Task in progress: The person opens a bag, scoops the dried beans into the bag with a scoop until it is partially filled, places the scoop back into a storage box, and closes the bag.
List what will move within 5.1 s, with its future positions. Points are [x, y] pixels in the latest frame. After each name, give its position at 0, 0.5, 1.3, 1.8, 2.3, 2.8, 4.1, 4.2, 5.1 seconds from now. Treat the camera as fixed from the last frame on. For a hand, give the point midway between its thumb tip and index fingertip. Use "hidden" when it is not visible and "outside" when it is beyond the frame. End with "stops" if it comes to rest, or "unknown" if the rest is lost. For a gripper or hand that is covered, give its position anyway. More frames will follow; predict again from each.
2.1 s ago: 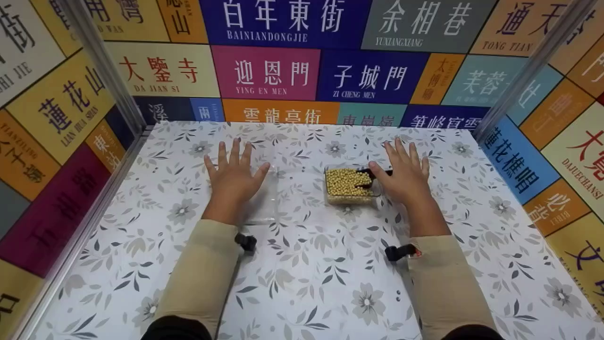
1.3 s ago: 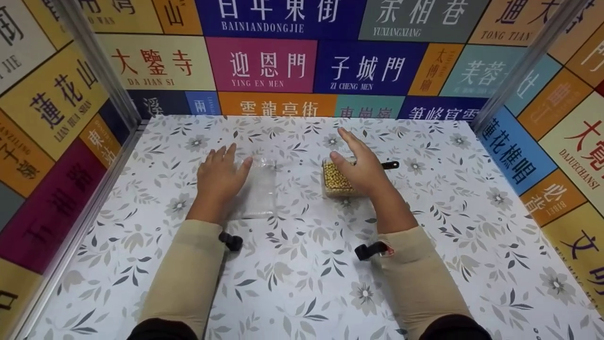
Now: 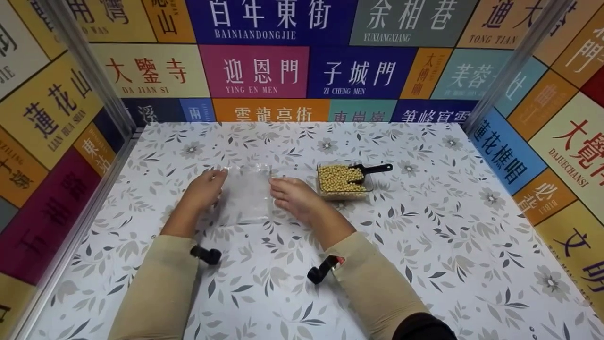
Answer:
clear plastic zip bag: [245, 194] [249, 193] [261, 185] [280, 170] [309, 168] [313, 172] [323, 184] [323, 185] [324, 193]
left hand: [231, 165] [231, 165] [239, 156] [264, 140] [293, 136] [297, 142] [324, 146] [324, 147] [335, 156]
right hand: [278, 176] [283, 173] [291, 160] [315, 152] [345, 147] [346, 150] [335, 147] [335, 148] [333, 153]

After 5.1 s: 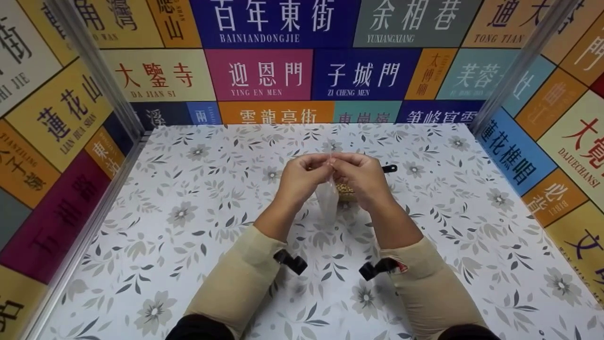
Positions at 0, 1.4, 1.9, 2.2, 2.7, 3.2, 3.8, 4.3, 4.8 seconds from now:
clear plastic zip bag: [327, 194] [325, 186] [323, 178] [320, 183] [323, 178] [325, 179] [322, 179] [315, 175] [313, 175]
left hand: [338, 157] [327, 157] [315, 153] [306, 153] [312, 150] [325, 164] [320, 159] [313, 155] [309, 153]
right hand: [337, 154] [343, 154] [352, 154] [354, 157] [352, 153] [350, 152] [350, 149] [368, 141] [381, 152]

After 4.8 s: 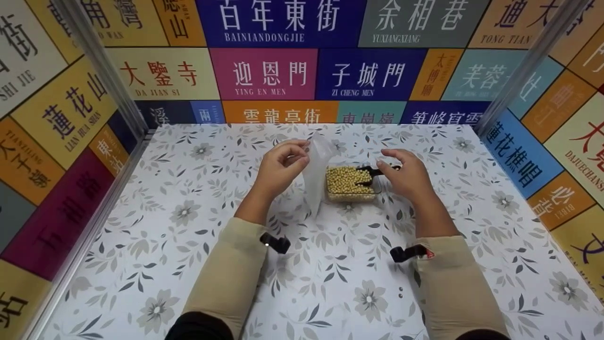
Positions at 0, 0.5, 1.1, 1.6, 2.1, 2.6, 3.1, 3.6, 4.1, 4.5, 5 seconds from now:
clear plastic zip bag: [316, 175] [316, 174] [317, 174] [313, 172] [306, 170] [305, 170] [305, 170] [298, 174] [292, 173] [294, 169] [296, 168]
black plastic scoop: [365, 175] [365, 173] [365, 173] [363, 172] [363, 169] [360, 157] [346, 134] [317, 132] [304, 132] [316, 133] [365, 157]
left hand: [313, 153] [314, 154] [314, 154] [311, 152] [305, 149] [303, 148] [302, 149] [302, 144] [296, 138] stops
right hand: [385, 153] [380, 166] [380, 168] [381, 168] [383, 165] [381, 155] [370, 133] [345, 124] [335, 126] [355, 125] [396, 154]

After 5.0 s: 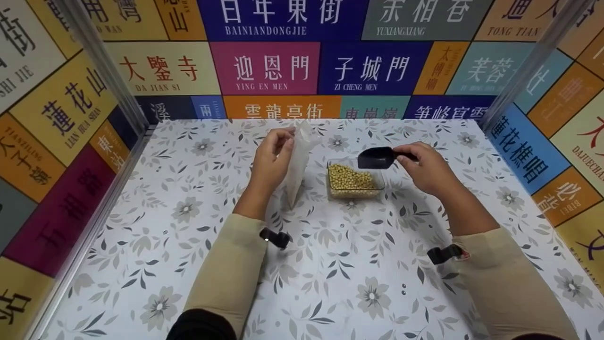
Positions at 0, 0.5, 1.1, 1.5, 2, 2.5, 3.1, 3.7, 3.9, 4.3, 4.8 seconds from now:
black plastic scoop: [377, 158] [375, 172] [370, 178] [367, 178] [365, 179] [361, 179] [359, 179] [358, 179] [360, 177] [367, 167] [361, 145]
right hand: [400, 150] [397, 164] [389, 168] [384, 170] [382, 172] [376, 173] [375, 172] [378, 171] [381, 169] [390, 162] [385, 140]

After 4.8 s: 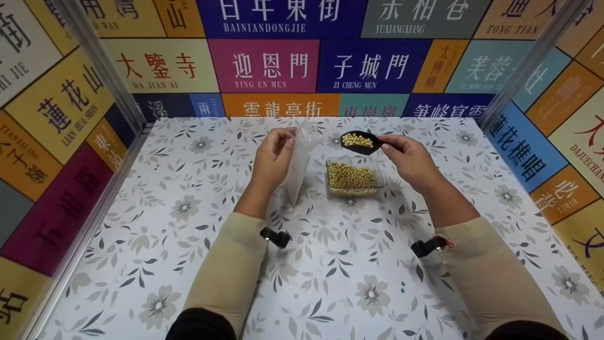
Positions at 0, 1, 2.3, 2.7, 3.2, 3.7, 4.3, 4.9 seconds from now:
black plastic scoop: [361, 143] [323, 122] [370, 149] [370, 159] [367, 164] [365, 166] [364, 166] [355, 169]
right hand: [385, 138] [346, 111] [393, 142] [391, 150] [384, 154] [381, 157] [379, 156] [368, 160]

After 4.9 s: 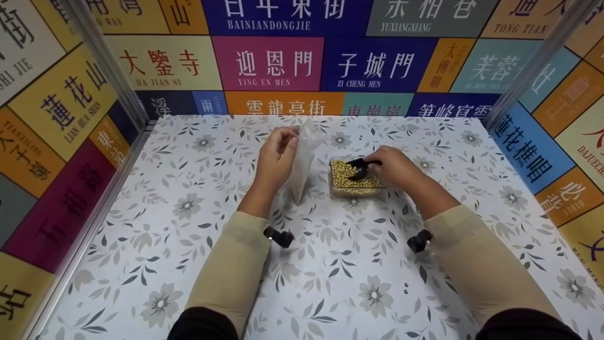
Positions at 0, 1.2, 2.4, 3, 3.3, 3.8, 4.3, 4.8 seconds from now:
black plastic scoop: [359, 168] [354, 168] [360, 162] [369, 152] [360, 140] [333, 129] [326, 131] [341, 131]
right hand: [372, 159] [367, 159] [382, 155] [392, 147] [385, 135] [357, 118] [348, 120] [365, 122]

